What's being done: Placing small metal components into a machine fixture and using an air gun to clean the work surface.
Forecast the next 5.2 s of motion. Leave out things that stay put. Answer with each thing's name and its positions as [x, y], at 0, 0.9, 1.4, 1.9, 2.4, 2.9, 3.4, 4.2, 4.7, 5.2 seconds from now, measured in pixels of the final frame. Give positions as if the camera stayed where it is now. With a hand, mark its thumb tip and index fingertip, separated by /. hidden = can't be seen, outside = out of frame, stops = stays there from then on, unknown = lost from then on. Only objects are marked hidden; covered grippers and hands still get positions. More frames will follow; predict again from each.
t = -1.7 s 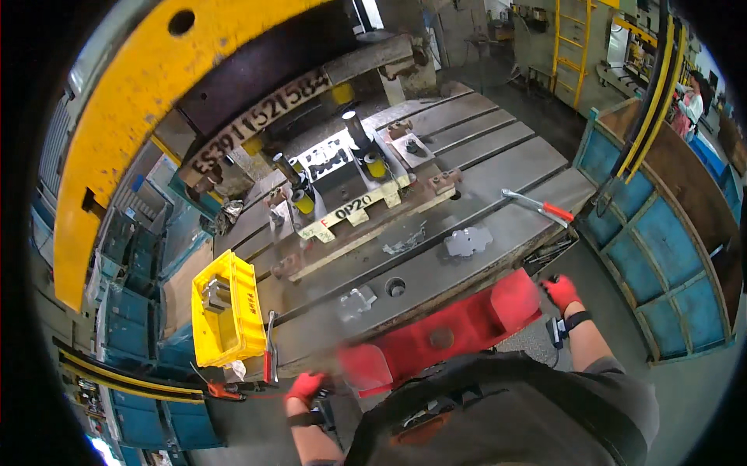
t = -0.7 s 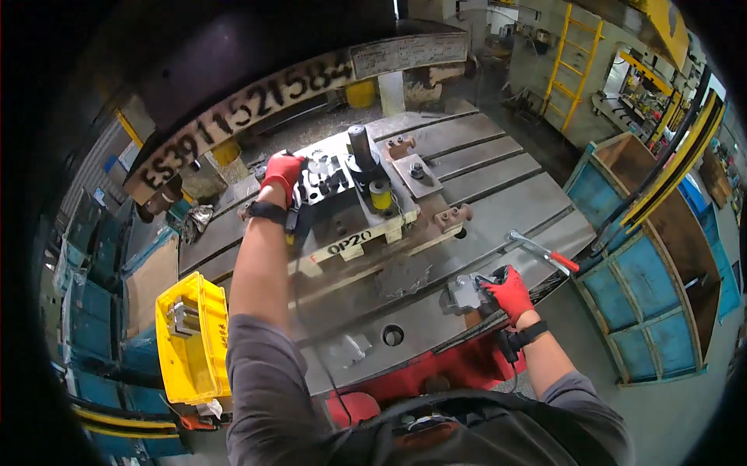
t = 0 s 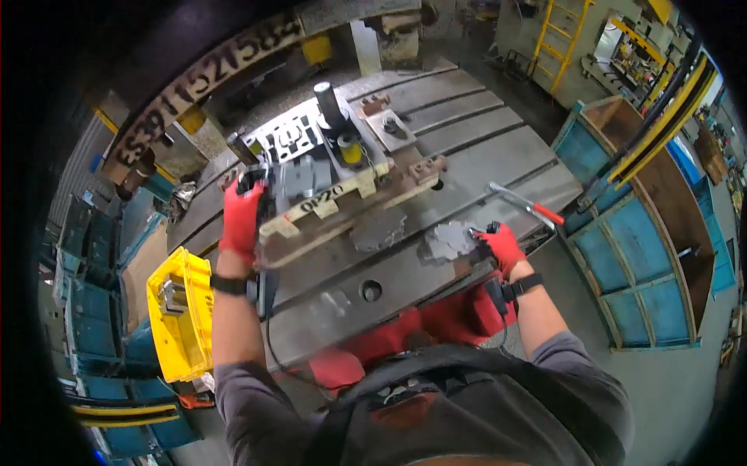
small stamped metal plate: [301, 178] [327, 303] stops
small stamped metal plate: [452, 240] [461, 227] [456, 215] [467, 227] [400, 173] [287, 134] stops
left hand: [259, 185]/[264, 180] [303, 313]/[291, 304] [331, 327]/[303, 302] [327, 331]/[298, 304] [290, 375]/[293, 370] [319, 407]/[323, 408] [324, 403]/[327, 403] [325, 392]/[331, 392] [344, 390]/[343, 385] [341, 387]/[339, 382]
right hand: [476, 230]/[480, 233] [493, 220]/[494, 222] [484, 204]/[485, 193] [490, 224]/[496, 206] [439, 166]/[435, 152] [302, 111]/[310, 105] [304, 118]/[307, 109] [364, 195]/[361, 167] [521, 295]/[517, 297] [500, 300]/[497, 298]

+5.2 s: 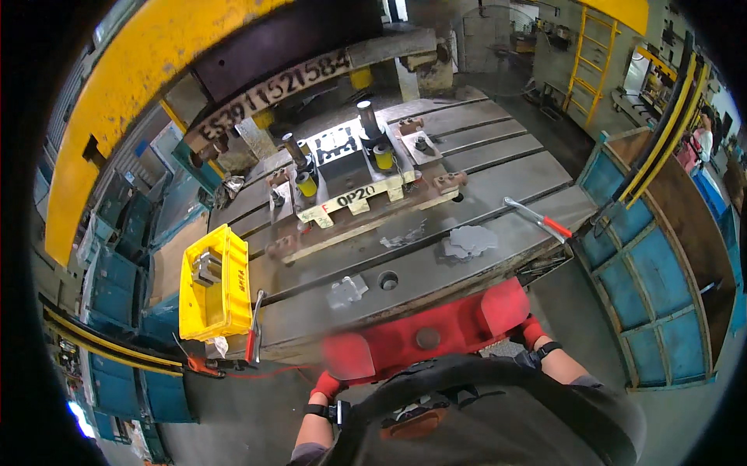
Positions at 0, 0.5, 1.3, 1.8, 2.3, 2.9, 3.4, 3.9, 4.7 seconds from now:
small stamped metal plate: [333, 143] [333, 143] [333, 143] [351, 139] [341, 146] [351, 286] stops
small stamped metal plate: [470, 241] [470, 241] [470, 241] [481, 247] [486, 232] [464, 221] [362, 143] [342, 139] [341, 139]
left hand: [348, 375]/[347, 371] [349, 367]/[351, 366] [307, 211]/[313, 207] [338, 141]/[329, 142] [317, 143]/[320, 141] [340, 301]/[326, 280] [322, 301]/[311, 284] [314, 384]/[318, 383] [332, 374]/[337, 377]
right hand: [514, 315]/[512, 314] [508, 331]/[511, 315] [495, 241]/[506, 237] [503, 243]/[502, 241] [502, 235]/[513, 226] [487, 215]/[489, 199] [387, 134]/[385, 126] [354, 130]/[359, 121] [429, 210]/[434, 184]

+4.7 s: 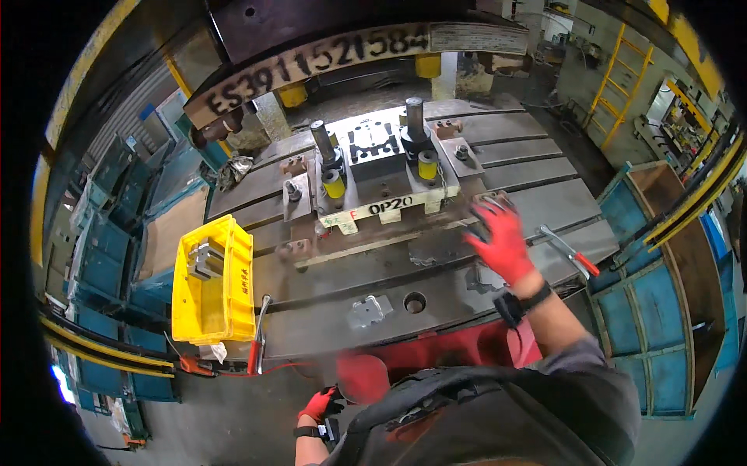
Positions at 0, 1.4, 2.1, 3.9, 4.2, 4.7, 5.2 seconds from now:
small stamped metal plate: [372, 137] [372, 137] [372, 137] [371, 309] stops
small stamped metal plate: [495, 269] [495, 269] [495, 269] [454, 234] [391, 146] [373, 134] [370, 138]
left hand: [336, 389]/[341, 391] [347, 382]/[350, 385] [321, 264]/[327, 261] [367, 328]/[351, 294] [330, 329]/[318, 308] [325, 403]/[328, 406] [333, 388]/[333, 391]
right hand: [471, 236]/[480, 208] [520, 336]/[526, 331] [528, 274]/[535, 275] [487, 229]/[484, 217] [418, 143]/[416, 134] [382, 129]/[393, 118] [366, 171]/[370, 144]

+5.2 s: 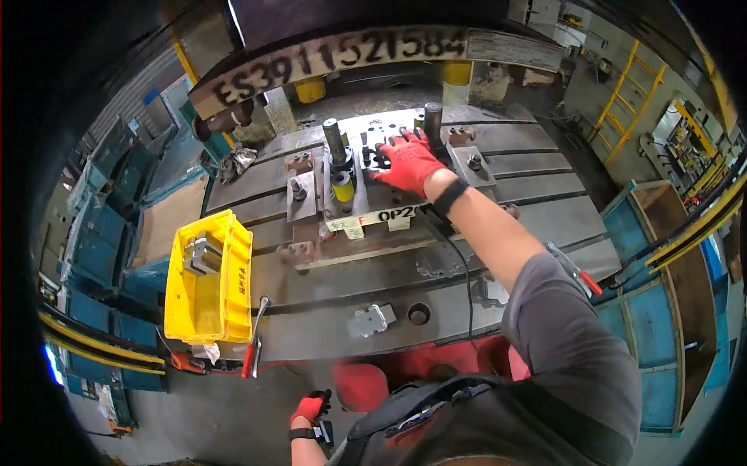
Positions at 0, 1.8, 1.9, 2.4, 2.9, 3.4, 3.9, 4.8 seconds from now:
small stamped metal plate: [381, 144] [381, 144] [381, 144] [381, 144] [386, 140] [392, 121] [373, 294] [373, 320]
small stamped metal plate: [493, 291] [493, 291] [493, 291] [493, 291] [506, 288] [506, 287] [523, 272] [420, 169]
left hand: [328, 394]/[328, 397] [346, 390]/[347, 386] [337, 389]/[337, 385] [317, 266]/[323, 256] [374, 139]/[359, 137] [376, 106]/[374, 111] [350, 301]/[348, 288] [349, 338]/[333, 300]
right hand: [376, 177]/[381, 149] [523, 350]/[522, 347] [530, 352]/[527, 350] [532, 290]/[539, 287] [529, 293]/[533, 289] [531, 293]/[537, 285] [546, 281]/[551, 270] [453, 162]/[448, 152]

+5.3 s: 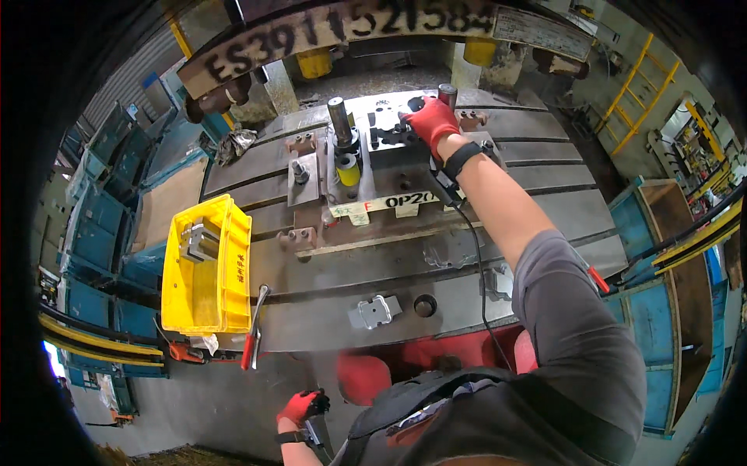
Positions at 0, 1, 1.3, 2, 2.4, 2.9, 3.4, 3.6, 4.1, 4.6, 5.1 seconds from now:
small stamped metal plate: [392, 119] [396, 122] [396, 122] [396, 122] [396, 122] [396, 122] [396, 122] [398, 120] [405, 98] [376, 294] [379, 309]
small stamped metal plate: [513, 277] [513, 277] [513, 277] [513, 277] [513, 277] [513, 277] [515, 279] [516, 280] [516, 279] [528, 273] [512, 239]
left hand: [318, 393]/[322, 394] [337, 393]/[334, 388] [353, 390]/[353, 378] [347, 387]/[342, 380] [346, 382]/[344, 374] [314, 366]/[315, 369] [370, 164]/[366, 154] [390, 121]/[364, 113] [378, 87]/[384, 88] [350, 299]/[348, 282] [368, 323]/[352, 286]
right hand: [404, 112]/[419, 105] [469, 211]/[475, 183] [592, 311]/[592, 307] [524, 344]/[522, 340] [528, 342]/[523, 340] [566, 322]/[570, 323] [531, 285]/[539, 281] [530, 288]/[537, 283] [530, 288]/[540, 279] [550, 279]/[552, 273] [541, 247]/[540, 232]

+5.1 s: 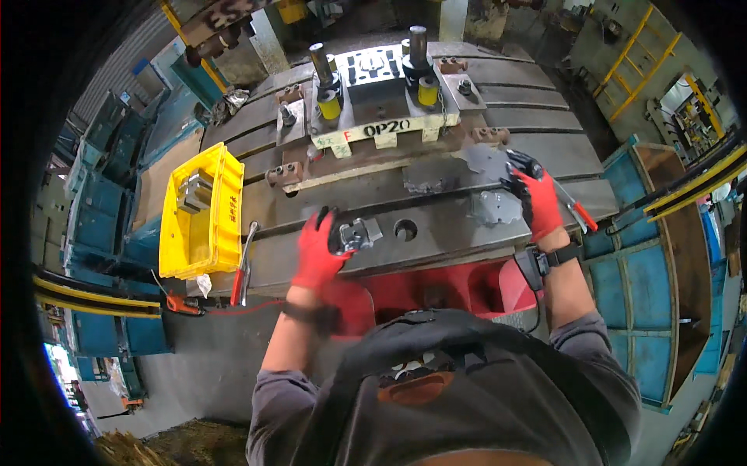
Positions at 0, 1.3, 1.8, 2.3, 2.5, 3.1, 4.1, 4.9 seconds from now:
small stamped metal plate: [486, 161] [371, 63] stops
left hand: [350, 250]/[333, 211] [316, 331]/[312, 338] [333, 328]/[334, 321] [343, 326]/[343, 321] [341, 318]/[342, 316] [330, 321]/[331, 316] [330, 148]/[335, 144] [352, 68]/[348, 68]
right hand: [515, 168]/[514, 155] [364, 84]/[368, 56] [500, 178]/[508, 154] [516, 285]/[512, 286] [506, 297]/[508, 281] [517, 283]/[516, 276] [511, 213]/[523, 210] [508, 218]/[522, 214]

